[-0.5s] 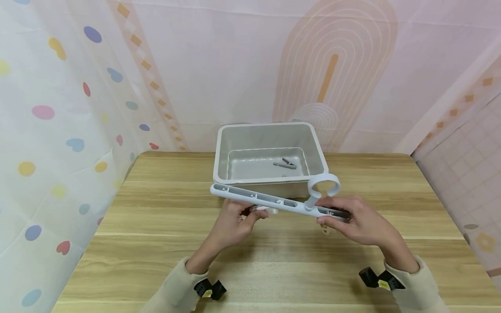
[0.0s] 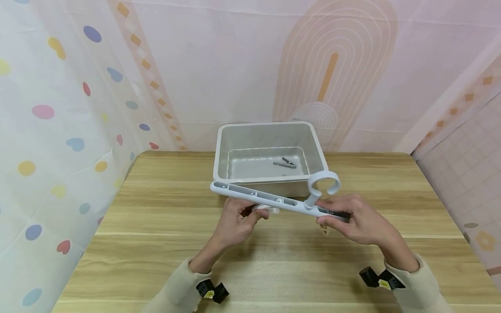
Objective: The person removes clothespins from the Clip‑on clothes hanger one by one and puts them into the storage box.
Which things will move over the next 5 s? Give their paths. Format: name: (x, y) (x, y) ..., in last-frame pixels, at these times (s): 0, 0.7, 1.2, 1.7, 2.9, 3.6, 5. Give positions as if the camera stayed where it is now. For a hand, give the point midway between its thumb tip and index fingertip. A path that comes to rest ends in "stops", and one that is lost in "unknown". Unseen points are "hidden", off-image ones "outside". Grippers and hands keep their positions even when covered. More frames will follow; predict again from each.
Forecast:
pale blue clip-on hanger: (308, 209) (308, 210) (308, 210) (308, 210) (313, 207) (322, 203) (322, 202)
white clothespin: (268, 210) (268, 210) (271, 213) (271, 215) (259, 206) (238, 186) (241, 142)
left hand: (258, 210) (259, 210) (262, 211) (263, 213) (252, 208) (230, 189) (232, 145)
right hand: (303, 213) (303, 213) (302, 215) (301, 217) (309, 213) (317, 210) (316, 209)

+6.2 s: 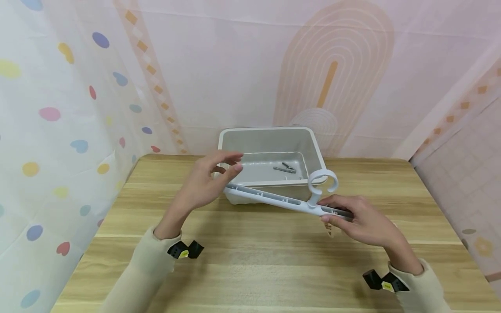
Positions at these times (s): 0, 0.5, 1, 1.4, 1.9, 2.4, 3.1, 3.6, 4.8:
pale blue clip-on hanger: (311, 208) (304, 211) (295, 214) (290, 219) (285, 217) (275, 216) (261, 211) (256, 209) (250, 207)
white clothespin: hidden hidden hidden hidden hidden hidden (329, 210) (326, 205) (326, 201)
beige clothespin: hidden hidden hidden hidden hidden hidden (312, 211) (307, 207) (303, 206)
left hand: (232, 163) (243, 194) (256, 214) (256, 222) (253, 221) (244, 221) (231, 218) (225, 216) (220, 214)
right hand: (307, 213) (301, 215) (292, 217) (287, 220) (288, 217) (295, 207) (313, 190) (318, 190) (312, 198)

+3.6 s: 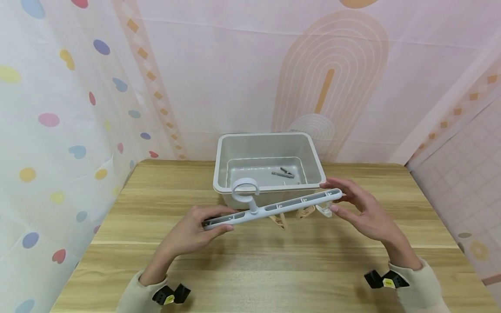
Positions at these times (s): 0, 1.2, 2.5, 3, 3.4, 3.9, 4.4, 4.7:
pale blue clip-on hanger: (255, 214) (249, 212) (247, 212) (243, 211) stops
white clothespin: (325, 210) (324, 205) (331, 205) (330, 205) (334, 189) (327, 171) (318, 156) (315, 150)
beige clothespin: (306, 211) (302, 210) (300, 210) (297, 208) (296, 210) (294, 211) stops
left hand: (224, 221) (219, 219) (215, 221) (213, 219) stops
right hand: (316, 194) (310, 202) (317, 201) (316, 200) (320, 191) (313, 174) (305, 159) (301, 153)

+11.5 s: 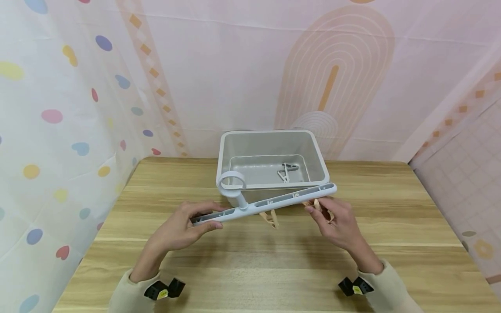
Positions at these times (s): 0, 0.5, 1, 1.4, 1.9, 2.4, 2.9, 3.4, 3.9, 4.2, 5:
pale blue clip-on hanger: (244, 210) (241, 210) (242, 211) (242, 211) (242, 209) (243, 208) (241, 206) (239, 205) stops
beige clothespin: (316, 206) (315, 209) (314, 209) (313, 210) (314, 209) (315, 206) (313, 205) (317, 204) (327, 191) (329, 179) (318, 154)
left hand: (213, 220) (211, 220) (210, 222) (211, 222) (212, 220) (212, 218) (210, 217) (209, 216) (205, 215) stops
right hand: (298, 211) (296, 212) (297, 211) (295, 209) (295, 204) (296, 204) (297, 203) (301, 205) (310, 192) (312, 180) (305, 160)

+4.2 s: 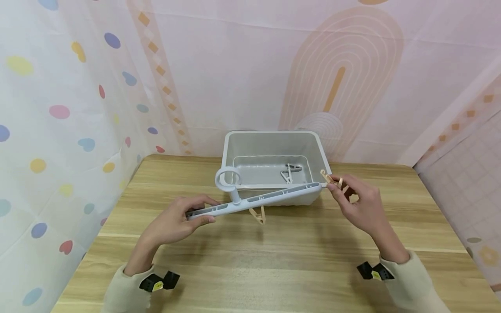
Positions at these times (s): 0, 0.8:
beige clothespin: (332, 181) (322, 156)
right hand: (315, 182) (309, 161)

